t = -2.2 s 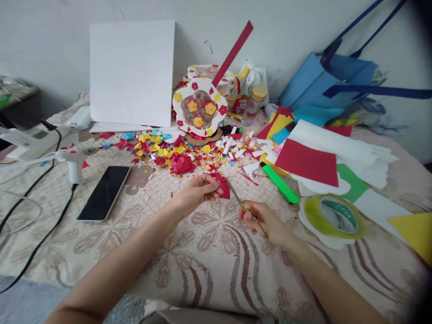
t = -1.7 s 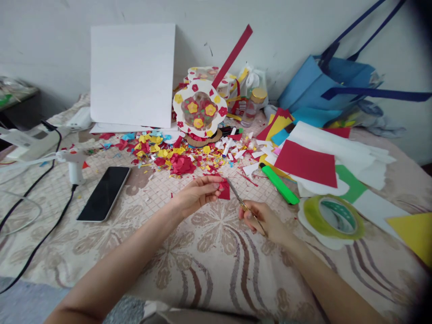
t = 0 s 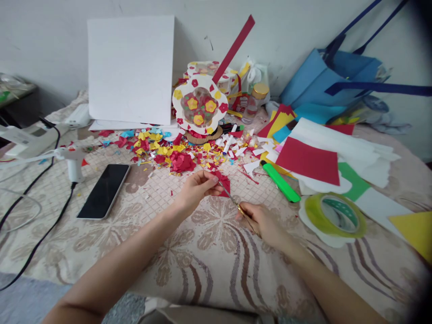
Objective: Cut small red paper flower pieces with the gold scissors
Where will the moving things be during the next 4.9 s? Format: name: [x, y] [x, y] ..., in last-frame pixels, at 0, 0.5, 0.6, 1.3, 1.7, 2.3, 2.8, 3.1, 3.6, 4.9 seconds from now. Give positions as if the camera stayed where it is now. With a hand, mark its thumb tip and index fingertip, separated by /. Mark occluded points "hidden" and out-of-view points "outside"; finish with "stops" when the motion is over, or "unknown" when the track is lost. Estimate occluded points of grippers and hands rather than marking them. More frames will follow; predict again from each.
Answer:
gold scissors: [238, 207] [238, 206] [238, 206] [241, 207] [239, 208] [239, 208] [238, 208] [238, 208] [258, 183] [259, 181]
small red paper flower piece: [217, 181] [217, 182] [217, 182] [216, 178] [217, 182] [217, 182] [214, 181] [213, 181] [215, 181] [237, 200]
left hand: [220, 178]/[214, 182] [220, 178]/[214, 182] [219, 178]/[214, 182] [218, 175]/[213, 179] [220, 178]/[214, 183] [220, 179]/[214, 183] [218, 178]/[214, 184] [212, 172]/[209, 178] [218, 176]/[213, 181] [239, 204]/[234, 197]
right hand: [233, 214]/[245, 223] [234, 211]/[242, 220] [234, 211]/[241, 219] [238, 216]/[246, 223] [235, 217]/[247, 224] [237, 217]/[247, 224] [232, 212]/[243, 223] [235, 212]/[241, 221] [260, 191]/[262, 187] [243, 199]/[243, 205]

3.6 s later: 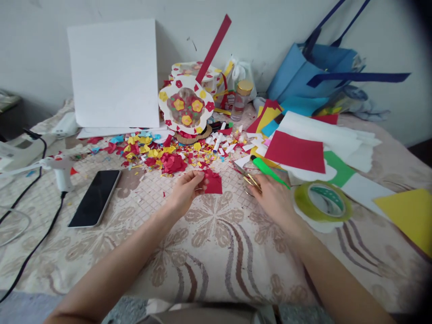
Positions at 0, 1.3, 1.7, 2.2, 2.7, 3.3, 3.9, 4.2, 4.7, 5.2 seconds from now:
small red paper flower piece: [204, 178] [226, 195] [228, 198] [228, 199] [227, 198] [227, 197] [228, 200] [224, 196] [228, 200] [185, 161]
left hand: [206, 174]/[203, 179] [228, 199]/[223, 193] [228, 200]/[224, 194] [228, 201]/[223, 193] [228, 202]/[223, 192] [227, 199]/[223, 193] [224, 205]/[225, 194] [222, 202]/[221, 190] [227, 199]/[223, 192] [188, 166]/[183, 159]
right hand: [250, 185]/[252, 181] [232, 194]/[233, 200] [232, 196]/[234, 201] [231, 196]/[234, 203] [230, 198]/[231, 201] [231, 200]/[235, 205] [233, 192]/[234, 199] [230, 195]/[232, 196] [230, 198]/[232, 196] [233, 191]/[233, 192]

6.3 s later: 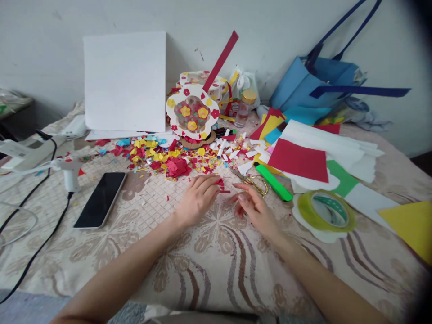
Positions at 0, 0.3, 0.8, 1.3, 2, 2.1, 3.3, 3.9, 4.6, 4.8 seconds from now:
red paper square: [222, 188] [232, 196] [234, 207] [237, 200] [233, 199] [235, 201] stops
left hand: [218, 194]/[221, 192] [222, 197]/[227, 186] [224, 207]/[236, 208] [217, 205]/[232, 199] [231, 203]/[226, 202] [231, 203]/[225, 201] [233, 210]/[229, 199] [234, 206]/[227, 202] [228, 194]/[229, 204] [234, 205]/[228, 207]
right hand: [238, 197]/[233, 191] [241, 199]/[237, 195] [241, 202]/[234, 194] [245, 196]/[242, 194] [237, 204]/[235, 197] [237, 205]/[235, 194] [235, 199]/[237, 205] [238, 198]/[238, 204] stops

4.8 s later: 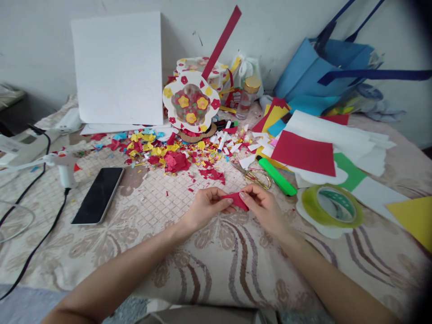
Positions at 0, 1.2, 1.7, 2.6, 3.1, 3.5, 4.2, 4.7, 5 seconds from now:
red paper square: [236, 200] [234, 200] [234, 199] [234, 197] [231, 197] [230, 196] [230, 197] [233, 200] [224, 191]
left hand: [235, 201]/[229, 203] [233, 197]/[227, 203] [234, 198]/[229, 204] [230, 191]/[228, 203] [230, 197]/[226, 203] [226, 191]/[221, 198] [235, 202]/[232, 206] [229, 192]/[226, 200] [224, 187]/[218, 194]
right hand: [241, 194]/[241, 198] [237, 198]/[238, 205] [234, 200]/[239, 206] [236, 196]/[241, 203] [230, 204]/[236, 210] [236, 198]/[238, 208] [236, 195]/[239, 200] [235, 196]/[238, 203] [229, 204]/[237, 213]

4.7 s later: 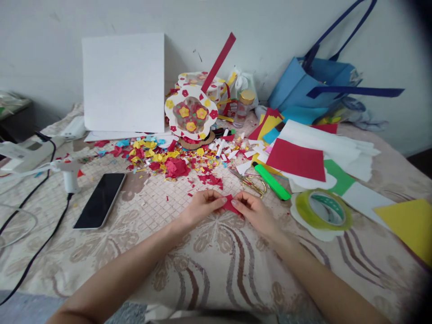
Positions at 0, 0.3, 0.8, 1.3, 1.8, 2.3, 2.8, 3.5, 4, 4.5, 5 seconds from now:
gold scissors: [247, 182] [247, 182] [247, 182] [247, 179] [239, 192] [235, 195] [229, 207] stops
red paper square: [230, 204] [222, 196] [220, 192] [219, 191] [222, 197] [218, 190] [207, 181] stops
left hand: [226, 196]/[224, 204] [221, 192]/[216, 198] [218, 188]/[214, 195] [218, 187]/[212, 194] [222, 191]/[216, 198] [222, 192]/[220, 195] [211, 181]/[212, 184] stops
right hand: [232, 200]/[235, 207] [226, 207]/[234, 216] [238, 195]/[240, 203] [255, 185]/[254, 185] [228, 204]/[232, 204] [231, 202]/[228, 208] [227, 217]/[223, 221] [227, 218]/[224, 223] [228, 216]/[224, 224] [223, 215]/[228, 226] [222, 217]/[228, 228]

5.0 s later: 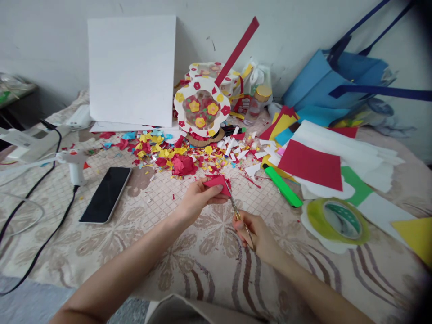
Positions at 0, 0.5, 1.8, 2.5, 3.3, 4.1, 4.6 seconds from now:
gold scissors: [237, 214] [238, 215] [247, 204] [254, 205] [254, 202] [236, 212] [237, 209]
red paper square: [218, 185] [219, 185] [224, 192] [231, 216] [229, 206] [215, 184] [221, 192]
left hand: [225, 187]/[224, 188] [226, 187]/[224, 189] [231, 195]/[229, 196] [234, 221]/[229, 221] [237, 205]/[232, 210] [217, 182]/[220, 187] [223, 192]/[225, 192]
right hand: [232, 222]/[237, 233] [236, 221]/[237, 233] [245, 209]/[241, 220] [240, 211]/[241, 212] [239, 209]/[240, 213] [233, 218]/[235, 232] [232, 211]/[237, 229]

